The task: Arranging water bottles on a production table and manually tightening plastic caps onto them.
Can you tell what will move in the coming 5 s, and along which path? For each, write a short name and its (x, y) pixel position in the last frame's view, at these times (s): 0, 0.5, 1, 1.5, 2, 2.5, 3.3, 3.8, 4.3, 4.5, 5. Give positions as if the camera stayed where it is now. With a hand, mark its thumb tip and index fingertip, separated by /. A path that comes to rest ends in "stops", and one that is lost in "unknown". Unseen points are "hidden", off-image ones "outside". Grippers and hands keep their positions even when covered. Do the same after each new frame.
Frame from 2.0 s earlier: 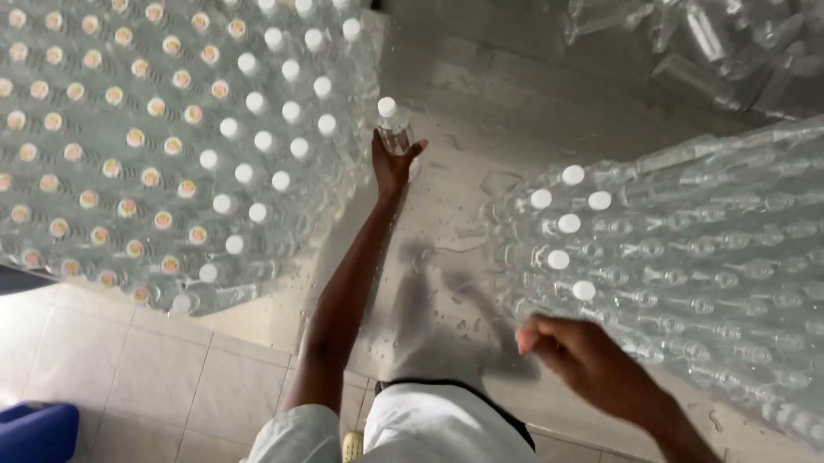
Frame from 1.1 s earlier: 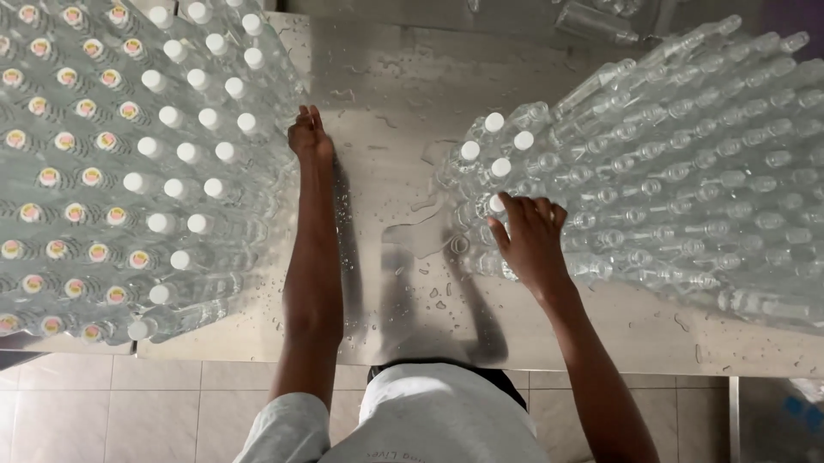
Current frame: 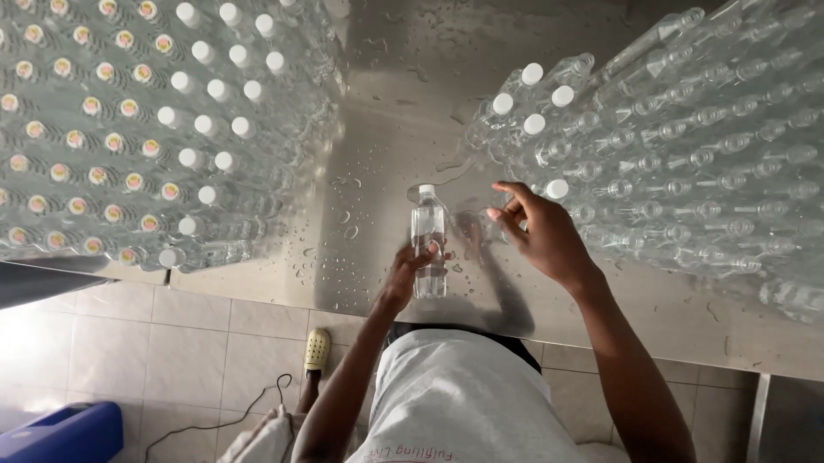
clear water bottle with white cap: (429, 242) (439, 246) (454, 282) (446, 266) (362, 139) (343, 86) (316, 58) stops
clear water bottle with white cap: (505, 237) (505, 237) (505, 237) (505, 237) (505, 237) (516, 226) (490, 249) (421, 248) (431, 251) (434, 268) (428, 326)
left hand: (440, 245)/(442, 233) (453, 274)/(438, 230) (448, 311)/(468, 273) (454, 303)/(447, 255) (396, 144)/(343, 127) (371, 111)/(348, 110) (476, 284)/(492, 209) (429, 243)/(437, 241) (442, 252)/(448, 243) (436, 281)/(454, 259) (414, 328)/(453, 337)
right hand: (496, 212)/(495, 187) (483, 215)/(454, 199) (488, 255)/(522, 252) (494, 214)/(519, 235) (490, 185)/(497, 231) (536, 233)/(548, 223) (515, 249)/(521, 222) (483, 224)/(482, 213) (476, 215)/(455, 199) (477, 226)/(458, 214) (486, 309)/(492, 283)

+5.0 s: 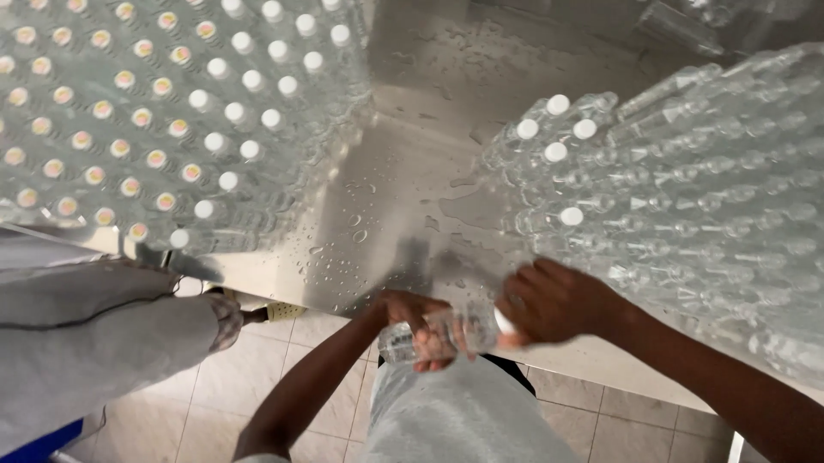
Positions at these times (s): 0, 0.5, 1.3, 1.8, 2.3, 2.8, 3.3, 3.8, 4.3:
clear water bottle with white cap: (444, 336) (446, 290) (421, 338) (445, 246) (403, 49) (392, 45) (360, 10) outside outside
clear water bottle with white cap: (506, 150) (506, 150) (506, 150) (506, 150) (506, 150) (506, 150) (506, 150) (506, 150) (476, 185)
left hand: (426, 336)/(462, 350) (446, 305)/(461, 261) (411, 357)/(439, 359) (442, 266)/(451, 222) (427, 64)/(387, 42) (378, 63)/(391, 80) (359, 34)/(363, 48) (432, 92)/(442, 88) (446, 244)/(430, 205)
right hand: (503, 325)/(510, 300) (491, 267)/(517, 295) (492, 346)/(492, 308) (499, 229)/(506, 274) (518, 280)/(523, 308) (486, 271)/(493, 292) (494, 277)/(495, 299) (518, 209)/(525, 188) (478, 175)/(491, 165)

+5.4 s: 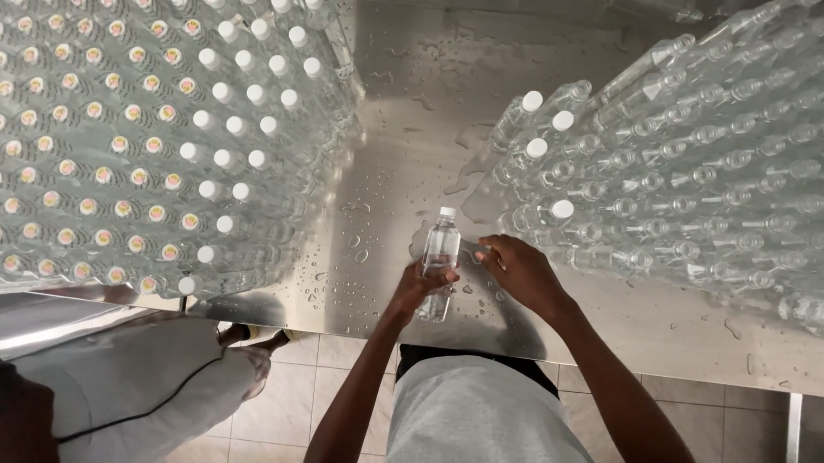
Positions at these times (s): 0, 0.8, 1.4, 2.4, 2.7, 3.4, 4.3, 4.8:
clear water bottle with white cap: (439, 264) (458, 307) (440, 301) (253, 281) stops
clear water bottle with white cap: (518, 166) (518, 166) (518, 166) (518, 171) (486, 190) (429, 272) (446, 310) (446, 345)
left hand: (458, 273)/(451, 259) (453, 346)/(470, 305) (439, 331)/(436, 282) (280, 262)/(223, 300) (364, 279)/(314, 286) (442, 273)/(441, 263) (454, 338)/(469, 300) (452, 366)/(471, 330)
right hand: (481, 257)/(479, 243) (499, 282)/(509, 277) (484, 276)/(501, 282) (525, 167)/(542, 145) (499, 178)/(513, 163) (475, 256)/(477, 237) (493, 285)/(499, 274) (508, 333)/(512, 297)

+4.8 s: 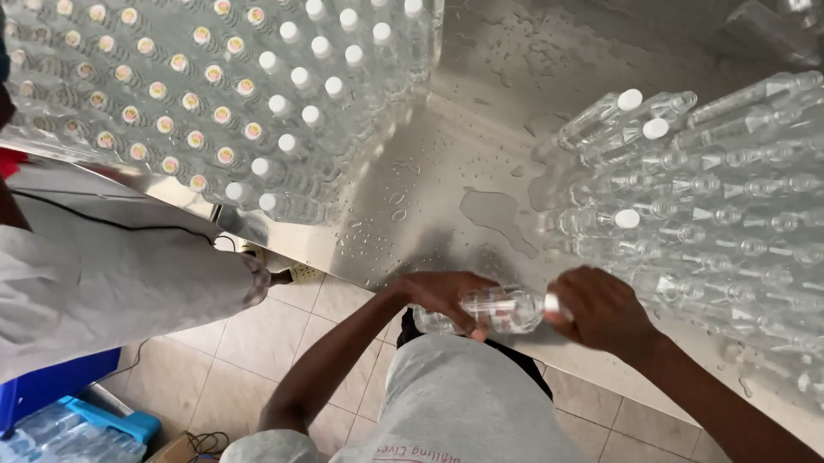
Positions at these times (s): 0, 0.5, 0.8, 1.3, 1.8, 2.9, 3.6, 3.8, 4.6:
clear water bottle with white cap: (487, 310) (475, 272) (410, 221) (335, 206) (315, 187) stops
clear water bottle with white cap: (595, 122) (595, 122) (595, 122) (595, 122) (595, 122) (462, 254) (471, 259) (476, 267) (483, 309)
left hand: (479, 334)/(501, 307) (469, 286)/(485, 247) (437, 236)/(407, 202) (364, 214)/(338, 216) (344, 208)/(346, 193) (474, 260)/(471, 245) (484, 263)/(481, 251) (484, 279)/(485, 263) (465, 328)/(502, 313)
right hand: (543, 316)/(553, 284) (520, 252)/(525, 271) (535, 224)/(529, 271) (497, 268)/(500, 289) (581, 152)/(590, 148) (516, 237)/(517, 221) (517, 252)/(512, 237) (522, 246)/(512, 224) (554, 311)/(553, 277)

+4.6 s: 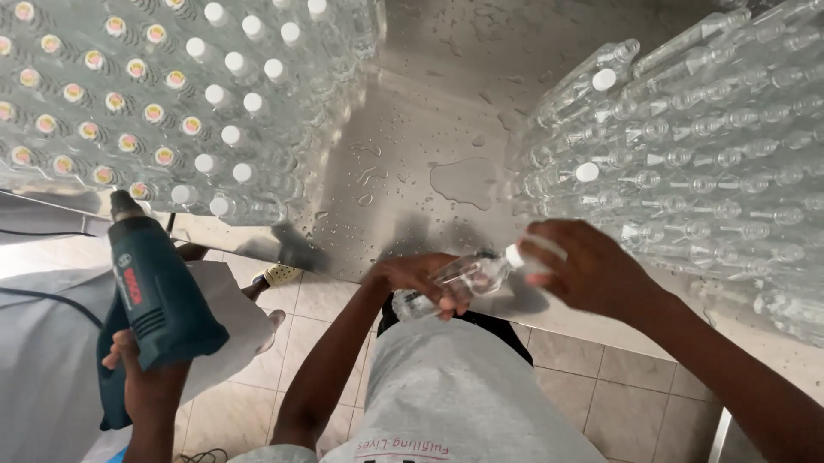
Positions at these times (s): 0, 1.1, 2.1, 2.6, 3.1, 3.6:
clear water bottle with white cap: (457, 282) (292, 255) (261, 223) stops
clear water bottle with white cap: (574, 104) (574, 104) (572, 107) (489, 172) (444, 235) (451, 238)
left hand: (445, 306)/(480, 287) (351, 242)/(293, 247) (410, 256)/(411, 252) (477, 239)/(455, 186) (463, 239)/(452, 230) (470, 241)/(461, 235)
right hand: (529, 276)/(524, 243) (512, 230)/(513, 268) (589, 85)/(607, 74) (507, 175)/(518, 156) (504, 225)/(498, 217) (500, 234)/(492, 232)

